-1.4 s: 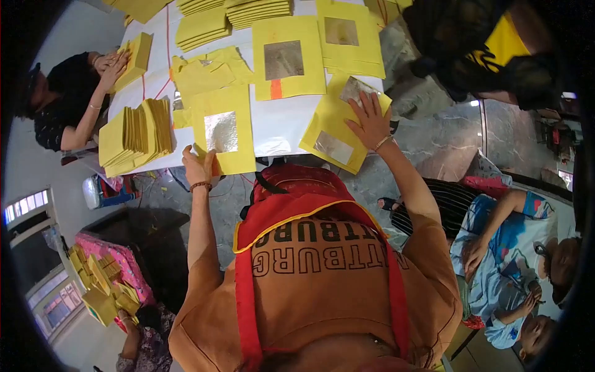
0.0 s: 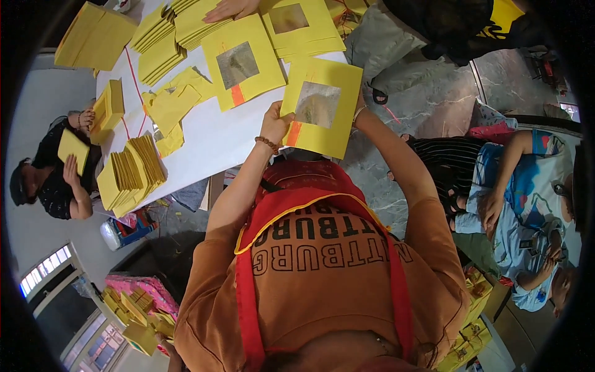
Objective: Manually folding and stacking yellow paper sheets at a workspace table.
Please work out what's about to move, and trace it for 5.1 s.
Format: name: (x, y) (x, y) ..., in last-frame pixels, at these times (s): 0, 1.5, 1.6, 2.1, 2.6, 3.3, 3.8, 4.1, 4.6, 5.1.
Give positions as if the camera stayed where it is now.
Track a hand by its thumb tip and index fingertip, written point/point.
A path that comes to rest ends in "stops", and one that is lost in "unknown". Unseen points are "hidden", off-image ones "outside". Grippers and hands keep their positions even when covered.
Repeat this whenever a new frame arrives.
yellow foil-patch paper bundle: (319, 106) (318, 107) (320, 106) (328, 106) (332, 115) (329, 126) (326, 124) (326, 121) (327, 104) (327, 105)
left hand: (294, 114)/(291, 105) (293, 120)/(280, 98) (298, 118)/(283, 94) (307, 107)/(306, 96) (311, 111)/(307, 97) (302, 142)/(317, 131) (303, 145)/(312, 129) (300, 143)/(311, 131) (305, 107)/(299, 104) (303, 107)/(290, 91)
right hand: (327, 101)/(326, 81) (342, 74)/(347, 67) (346, 75)/(350, 71) (365, 73)/(363, 62) (351, 120)/(349, 110) (350, 131)/(346, 122) (362, 134)/(361, 118) (351, 145)/(347, 133) (352, 117)/(353, 114) (348, 116)/(358, 103)

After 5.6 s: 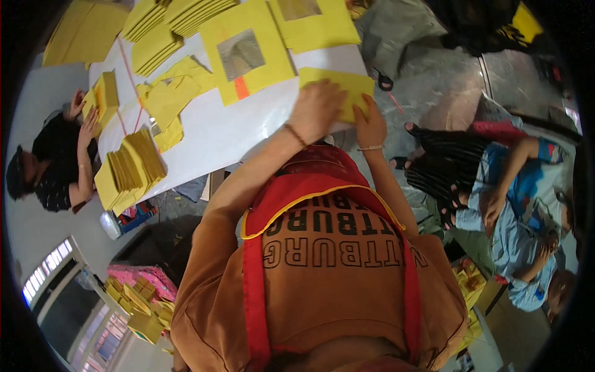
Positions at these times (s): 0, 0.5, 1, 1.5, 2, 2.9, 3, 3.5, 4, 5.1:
yellow foil-patch paper bundle: (340, 92) (342, 92) (346, 92) (337, 83) (337, 90) (345, 100) (342, 107) (231, 94) outside outside
left hand: (337, 114)/(346, 92) (357, 127)/(362, 96) (354, 126)/(358, 97) (343, 118)/(356, 97) (338, 123)/(342, 90) (337, 114)/(346, 99) (335, 126)/(346, 109) (233, 93)/(233, 81) (174, 2)/(168, 3) outside
right hand: (358, 108)/(366, 95) (363, 111)/(371, 99) (359, 114)/(369, 96) (336, 109)/(345, 85) (336, 106)/(344, 85) (380, 112)/(373, 111) (370, 112)/(365, 106) (301, 91)/(303, 74) outside outside

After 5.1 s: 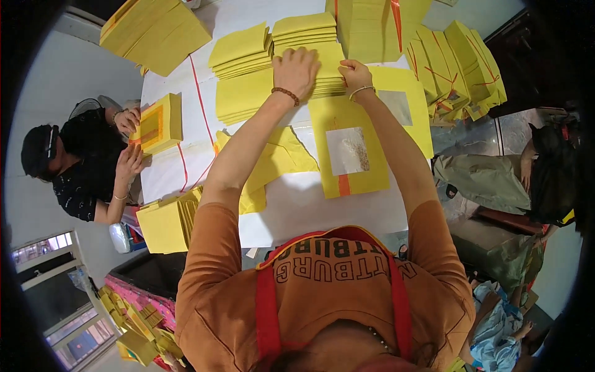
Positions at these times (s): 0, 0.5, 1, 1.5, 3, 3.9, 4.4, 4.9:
left hand: (315, 66)/(311, 56) (325, 80)/(323, 65) (325, 81)/(322, 64) (323, 70)/(318, 53) (325, 167)/(309, 154) (336, 187)/(340, 163) (333, 184)/(336, 171) (332, 176)/(331, 171)
right hand: (339, 69)/(340, 64) (332, 73)/(335, 60) (326, 74)/(325, 60) (410, 126)/(406, 116) (374, 158)/(379, 143) (362, 185)/(361, 162) (359, 183)/(356, 165) (359, 178)/(356, 167)

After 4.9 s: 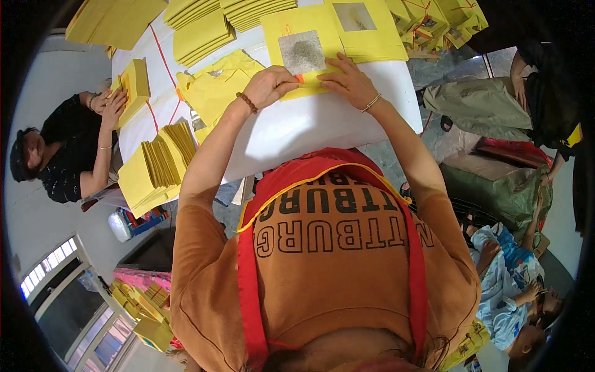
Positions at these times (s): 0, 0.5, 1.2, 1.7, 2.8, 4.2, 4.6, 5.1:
left hand: (294, 86)/(293, 83) (293, 80)/(291, 80) (291, 80)/(290, 82) (291, 81)/(290, 83) (290, 80)/(291, 82) (295, 101)/(305, 81) (295, 98)/(304, 80) (293, 87)/(290, 85)
right hand: (325, 87)/(322, 78) (330, 84)/(329, 71) (333, 84)/(333, 64) (336, 84)/(334, 60) (339, 87)/(334, 58) (337, 65)/(335, 62) stops

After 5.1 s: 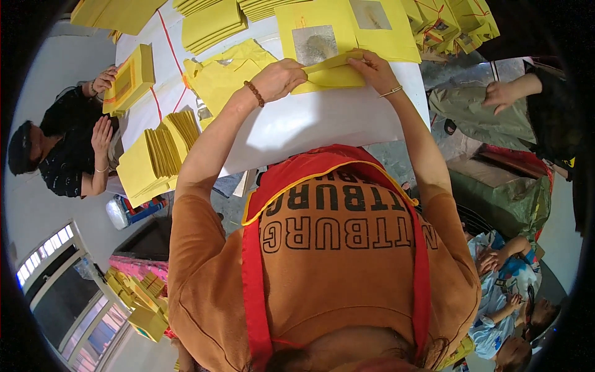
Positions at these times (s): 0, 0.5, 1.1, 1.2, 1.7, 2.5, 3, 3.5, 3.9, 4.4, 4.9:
right hand: (350, 63)/(347, 57) (330, 84)/(323, 91) (331, 77)/(325, 84) (332, 77)/(325, 84) (320, 84)/(319, 86) (315, 88)/(315, 86) (315, 89)/(315, 85) (319, 84)/(317, 85) (320, 86)/(317, 88) (317, 82)/(314, 90) (320, 80)/(316, 86)

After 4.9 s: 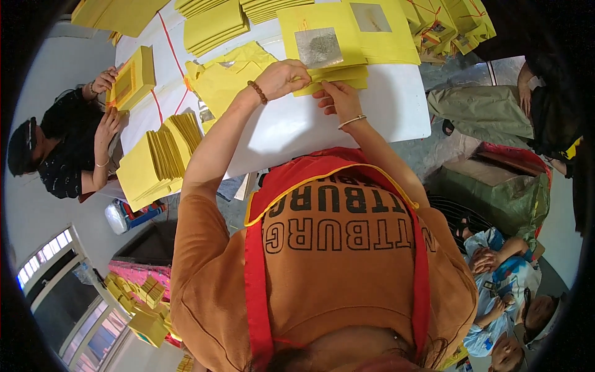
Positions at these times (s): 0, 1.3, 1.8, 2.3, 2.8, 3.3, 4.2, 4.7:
yellow foil-patch paper sheets: (321, 46) (328, 39) (331, 60) (311, 90) (341, 101) (351, 96) (321, 81) (240, 97)
left hand: (306, 82)/(305, 81) (314, 76)/(322, 66) (340, 58)/(323, 36) (334, 93)/(337, 83) (352, 96)/(352, 96) (353, 90)/(356, 91) (312, 73)/(319, 75) (257, 113)/(247, 101)
right hand: (323, 82)/(319, 87) (380, 39)/(343, 44) (326, 82)/(327, 52) (329, 106)/(331, 76) (376, 104)/(355, 91) (378, 101)/(359, 92) (344, 81)/(326, 77) (261, 112)/(249, 105)

